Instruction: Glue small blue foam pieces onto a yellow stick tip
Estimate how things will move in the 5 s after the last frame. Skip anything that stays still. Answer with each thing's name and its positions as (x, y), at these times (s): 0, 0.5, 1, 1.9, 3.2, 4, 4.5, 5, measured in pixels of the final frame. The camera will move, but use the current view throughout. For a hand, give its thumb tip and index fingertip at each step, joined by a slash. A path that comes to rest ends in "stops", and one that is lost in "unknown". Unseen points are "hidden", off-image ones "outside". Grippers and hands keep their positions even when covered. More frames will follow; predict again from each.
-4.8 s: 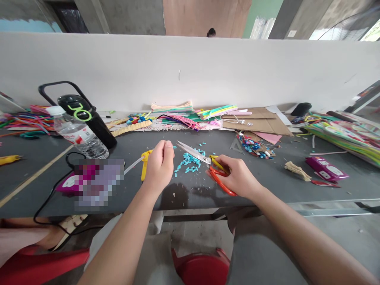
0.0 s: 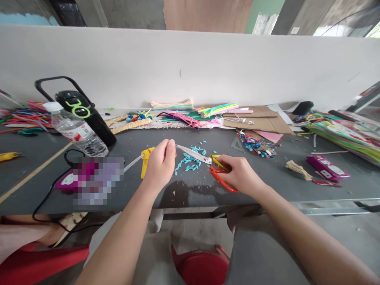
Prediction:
scissors with red and yellow handles: (210, 162) (211, 160) (210, 162) (211, 161) (212, 161) (212, 162) (211, 162) (215, 180)
right hand: (216, 173)/(224, 172) (213, 172)/(220, 171) (215, 173)/(226, 172) (215, 173)/(223, 173) (216, 173)/(222, 173) (217, 173)/(225, 175) (216, 173)/(225, 174) (223, 185)/(225, 183)

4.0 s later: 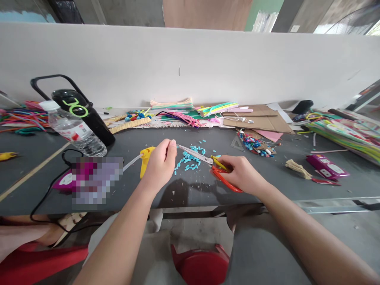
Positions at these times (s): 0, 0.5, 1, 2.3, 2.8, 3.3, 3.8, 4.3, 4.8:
scissors with red and yellow handles: (211, 162) (211, 161) (214, 179) (208, 193) stops
yellow hot glue gun: (144, 158) (144, 158) (144, 158) (144, 158) (144, 158) (146, 161) (160, 162) (191, 165) (217, 146)
short yellow stick: hidden hidden (217, 162) (214, 159) (196, 154) (201, 157) (200, 159) (200, 155) (200, 150)
left hand: (176, 142)/(171, 156) (176, 142)/(171, 156) (178, 149)/(173, 161) (177, 148)/(173, 155) (201, 159)/(203, 170) (146, 171)/(137, 174) (154, 176)/(151, 172) (198, 185)/(193, 174) (210, 164)/(202, 156)
right hand: (216, 172)/(225, 174) (215, 172)/(224, 174) (223, 184)/(225, 182) (220, 162)/(222, 164) (200, 169)/(199, 170) (205, 171)/(203, 171) (206, 172)/(201, 171) (193, 177)/(201, 173) (210, 166)/(198, 161)

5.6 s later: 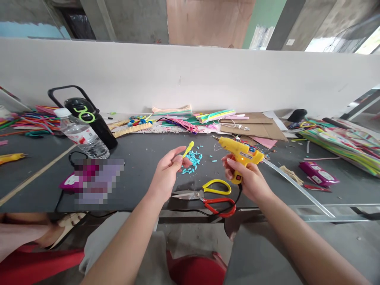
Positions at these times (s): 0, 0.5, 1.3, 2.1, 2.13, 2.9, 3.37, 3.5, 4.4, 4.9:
yellow hot glue gun: (239, 154) (234, 163) (228, 165) (226, 167) (226, 167) (226, 160) (231, 156) stops
short yellow stick: (188, 150) (191, 162) (196, 160) (195, 160) (195, 160) (180, 152) (169, 156) (168, 158) (180, 164) (183, 166)
left hand: (184, 157)/(185, 150) (191, 169)/(196, 162) (197, 163)/(198, 173) (196, 162)/(198, 173) (197, 162)/(198, 173) (181, 155)/(184, 167) (169, 160)/(171, 171) (168, 160)/(170, 171) (178, 167)/(178, 176) (192, 173)/(190, 172)
right hand: (228, 160)/(226, 160) (223, 169)/(222, 172) (219, 172)/(219, 177) (218, 173)/(217, 177) (217, 173)/(217, 177) (219, 163)/(222, 170) (224, 162)/(230, 164) (228, 167)/(238, 167) (195, 173)/(194, 173) (199, 169)/(199, 172)

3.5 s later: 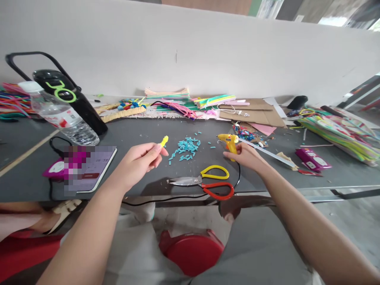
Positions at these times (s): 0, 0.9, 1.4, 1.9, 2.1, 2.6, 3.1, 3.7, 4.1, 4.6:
short yellow stick: (163, 142) (176, 150) (181, 152) (188, 154) (187, 155) (190, 150) (192, 155) (193, 156) stops
left hand: (163, 145)/(166, 158) (175, 153)/(175, 162) (190, 159)/(188, 158) (197, 159)/(189, 167) (198, 163)/(192, 170) (190, 153)/(190, 163) (191, 160)/(183, 170) (191, 161)/(181, 172) stops
right hand: (226, 154)/(236, 154) (193, 160)/(191, 160) (197, 155)/(197, 159) (198, 159)/(200, 164) (201, 161)/(202, 167) (204, 155)/(207, 160) stops

